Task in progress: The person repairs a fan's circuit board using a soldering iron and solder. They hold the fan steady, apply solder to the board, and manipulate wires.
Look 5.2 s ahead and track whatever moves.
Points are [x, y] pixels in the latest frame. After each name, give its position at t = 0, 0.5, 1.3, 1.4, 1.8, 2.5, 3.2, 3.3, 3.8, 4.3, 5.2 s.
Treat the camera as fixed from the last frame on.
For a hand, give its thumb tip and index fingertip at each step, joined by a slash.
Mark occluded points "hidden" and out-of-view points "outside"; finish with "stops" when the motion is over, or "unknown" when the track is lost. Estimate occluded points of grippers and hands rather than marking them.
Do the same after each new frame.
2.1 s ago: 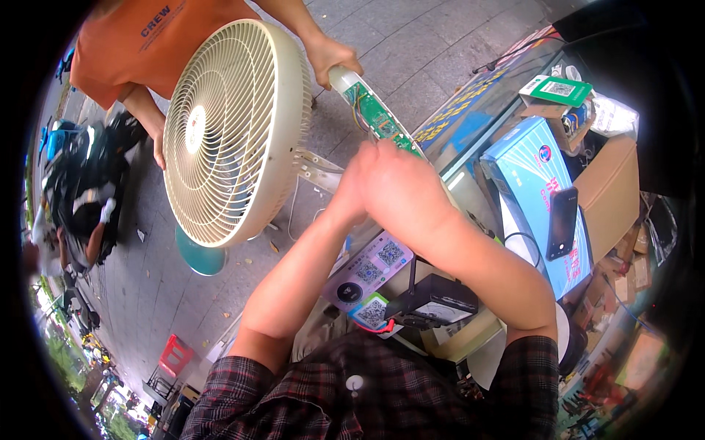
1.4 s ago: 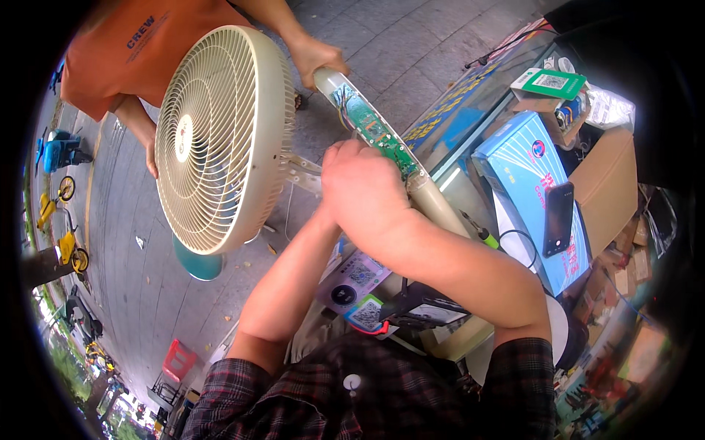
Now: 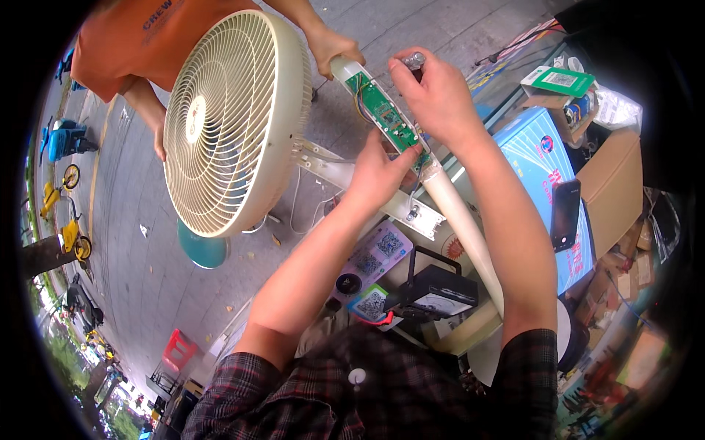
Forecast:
green circuit board: [386, 115] [388, 117] [386, 120] [386, 121] [387, 123] [366, 146] [369, 134] [368, 136] [371, 132] stops
small metal hand tool: [412, 62] [390, 59] [422, 55] [434, 58] [437, 132] [458, 167] [433, 133] [431, 134] [401, 117] [400, 112] [402, 110]
left hand: [420, 148]/[397, 131] [418, 144]/[403, 134] [414, 143]/[404, 135] [411, 146]/[401, 137] [369, 112]/[360, 116] [347, 154]/[346, 150] [355, 142]/[356, 139] [355, 143]/[355, 140] [359, 138]/[357, 135] [370, 134]/[366, 133] [376, 133]/[369, 134]
right hand: [395, 64]/[399, 69] [373, 64]/[385, 65] [426, 35]/[416, 51] [434, 37]/[429, 51] [429, 140]/[430, 123] [450, 176]/[445, 151] [421, 142]/[419, 127] [418, 140]/[417, 128] [388, 128]/[395, 125] [385, 123]/[394, 121] [394, 114]/[402, 107]

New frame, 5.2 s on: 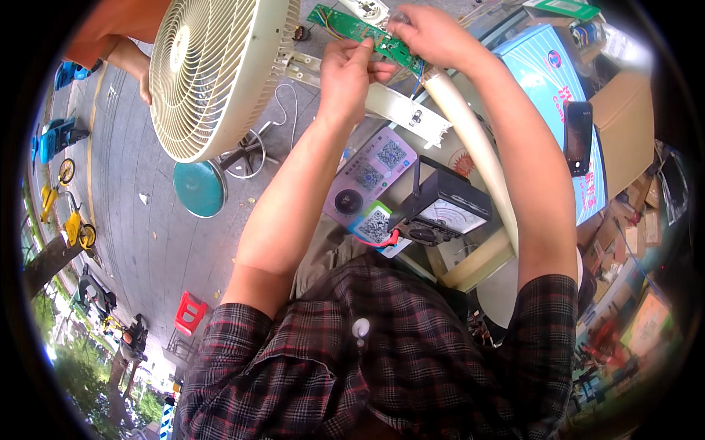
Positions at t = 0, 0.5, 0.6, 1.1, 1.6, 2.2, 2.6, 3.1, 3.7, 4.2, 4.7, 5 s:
green circuit board: [368, 37] [367, 40] [361, 39] [355, 34] [354, 35] [362, 40] [365, 91] [344, 129] [332, 116] [335, 109] [320, 131] [294, 156]
cream fan head with round grille: [222, 64] [222, 64] [222, 64] [222, 64] [222, 64] [222, 64] [222, 64] [222, 64] [222, 64] [222, 64] [210, 62] [194, 73]
black analog multimeter: [447, 207] [447, 207] [447, 207] [447, 207] [447, 207] [447, 207] [447, 207] [447, 207] [447, 207] [441, 210] [445, 229] [457, 226]
small metal hand tool: [398, 20] [438, 11] [442, 32] [395, 51] [393, 48] [444, 17] [487, 76] [528, 244] [471, 215] hidden hidden hidden
left hand: [370, 39]/[363, 43] [364, 42]/[357, 45] [359, 41]/[350, 42] [358, 41]/[346, 43] [364, 43]/[354, 46] [360, 43]/[352, 46] [355, 76]/[360, 83] [336, 115]/[352, 115] [331, 88]/[338, 91] [332, 76]/[346, 69] [318, 99]/[329, 87] [287, 120]/[306, 108]
right hand: [389, 22]/[397, 18] [423, 17]/[429, 10] [428, 37]/[430, 24] [394, 63]/[392, 41] [387, 58]/[391, 49] [427, 22]/[442, 11] [464, 73]/[480, 67] [505, 221]/[512, 216] [472, 224]/[487, 204] [446, 220]/[464, 196] [465, 238]/[470, 207] [480, 232]/[479, 205]

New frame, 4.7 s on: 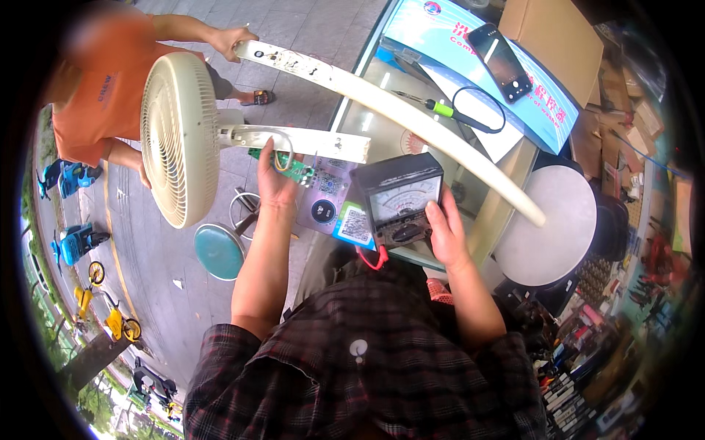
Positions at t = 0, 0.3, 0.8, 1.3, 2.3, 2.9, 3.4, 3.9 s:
green circuit board: [283, 165] [270, 192] [260, 253] [267, 272] [265, 294] [259, 285] [256, 279] [249, 277]
cream fan stand with round base: [413, 121] [413, 121] [413, 121] [405, 108] [505, 113] [614, 185] [597, 239] [582, 254]
cream fan head with round grille: [181, 140] [174, 151] [168, 180] [175, 201] [183, 219] [184, 220] [185, 222] [184, 232]
black analog multimeter: [403, 201] [420, 196] [393, 195] stops
left hand: [270, 140]/[278, 129] [252, 165]/[266, 151] [241, 224]/[253, 207] [237, 259]/[258, 230] [238, 284]/[259, 255] [238, 279]/[256, 255] [238, 267]/[259, 246] [233, 268]/[251, 247]
right hand: [430, 203]/[429, 175] [446, 193]/[442, 171] [411, 193]/[422, 165] [421, 134]/[428, 112] [497, 151]/[513, 116] [582, 211]/[604, 202] [575, 241]/[588, 240] [573, 256]/[578, 254]

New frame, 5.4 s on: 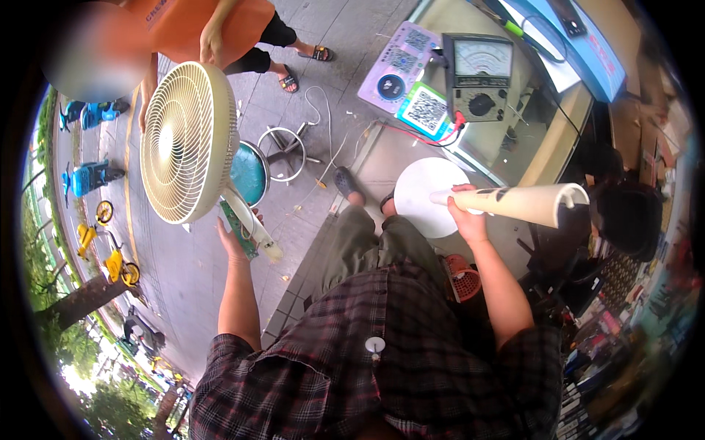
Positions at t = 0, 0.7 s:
cream fan stand with round base: [496, 202] [378, 96]
right hand: [448, 201]/[456, 192] [316, 141]/[326, 131]

